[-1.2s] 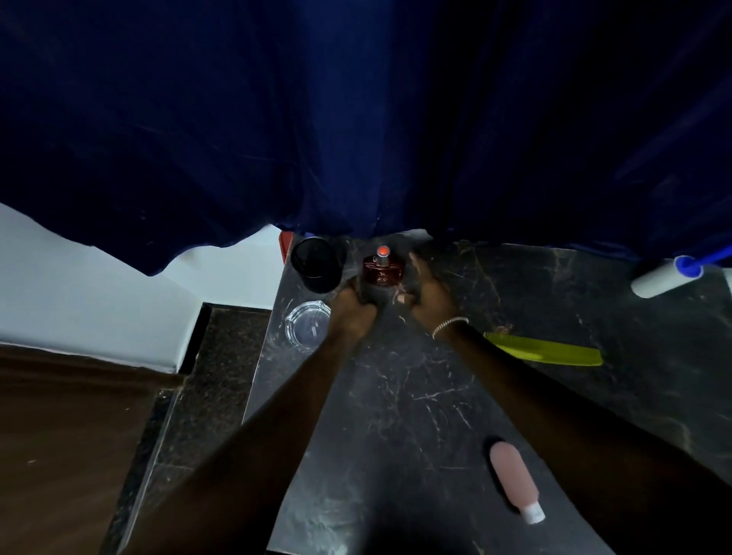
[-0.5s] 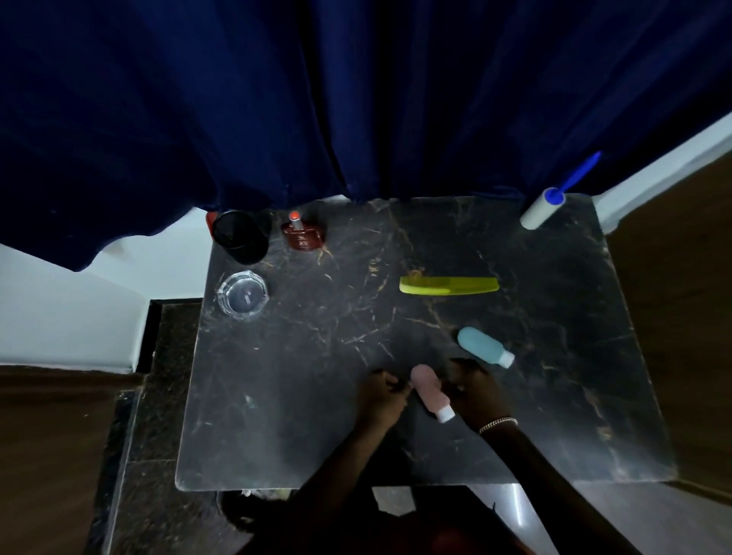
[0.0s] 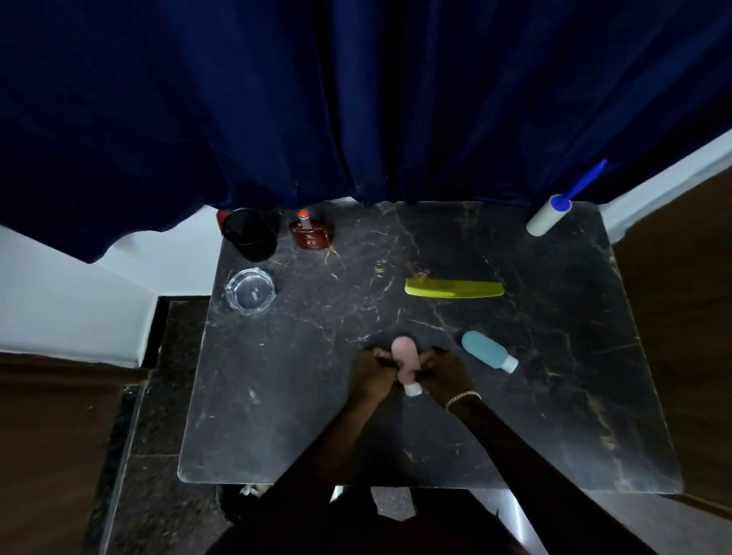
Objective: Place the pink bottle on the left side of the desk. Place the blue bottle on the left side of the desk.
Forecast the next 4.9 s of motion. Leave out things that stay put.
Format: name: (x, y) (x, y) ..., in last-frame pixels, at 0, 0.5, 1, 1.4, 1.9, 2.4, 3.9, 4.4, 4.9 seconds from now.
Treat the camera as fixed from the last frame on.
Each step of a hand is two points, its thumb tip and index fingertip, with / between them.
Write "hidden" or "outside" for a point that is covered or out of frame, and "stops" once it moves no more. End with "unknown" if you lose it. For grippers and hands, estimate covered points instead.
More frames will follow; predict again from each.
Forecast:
pink bottle with white cap: (406, 364) (317, 271) (309, 269) stops
light blue bottle with white cap: (488, 351) (488, 351) (488, 351) (488, 351) (488, 351) (490, 349) (306, 303) stops
left hand: (397, 368)/(395, 366) (301, 288)/(306, 272) (292, 285)/(295, 269) (296, 291)/(295, 278) (429, 358)/(418, 332) (476, 356)/(479, 358) (301, 324)/(303, 302) (296, 326)/(295, 302) (294, 329)/(288, 299)
right hand: (412, 379)/(420, 375) (327, 278)/(330, 267) (318, 274)/(321, 263) (328, 286)/(330, 256) (454, 356)/(467, 330) (487, 359)/(491, 344) (311, 313)/(317, 296) stops

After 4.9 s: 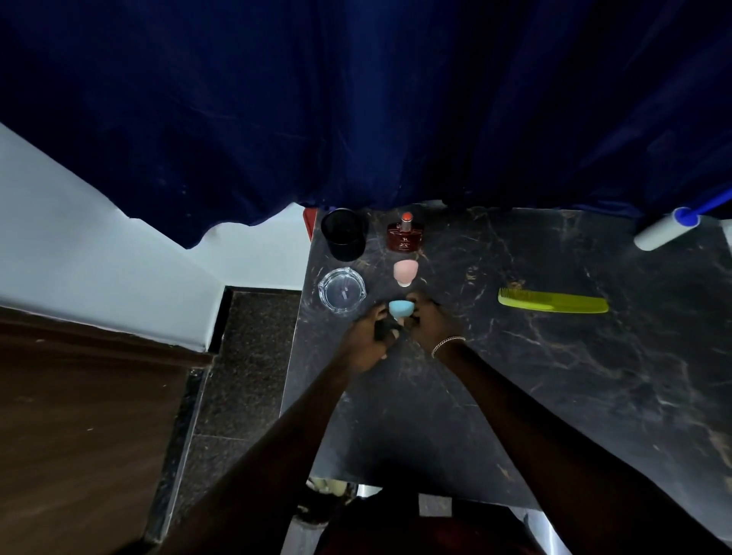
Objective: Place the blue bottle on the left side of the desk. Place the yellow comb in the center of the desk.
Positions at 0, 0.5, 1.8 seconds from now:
yellow comb: (552, 302) (552, 302) (460, 282)
left hand: (394, 332)/(386, 302) (445, 356)/(443, 355) (474, 307)/(481, 297)
right hand: (407, 321)/(409, 301) (503, 321)/(506, 301) (476, 293)/(475, 288)

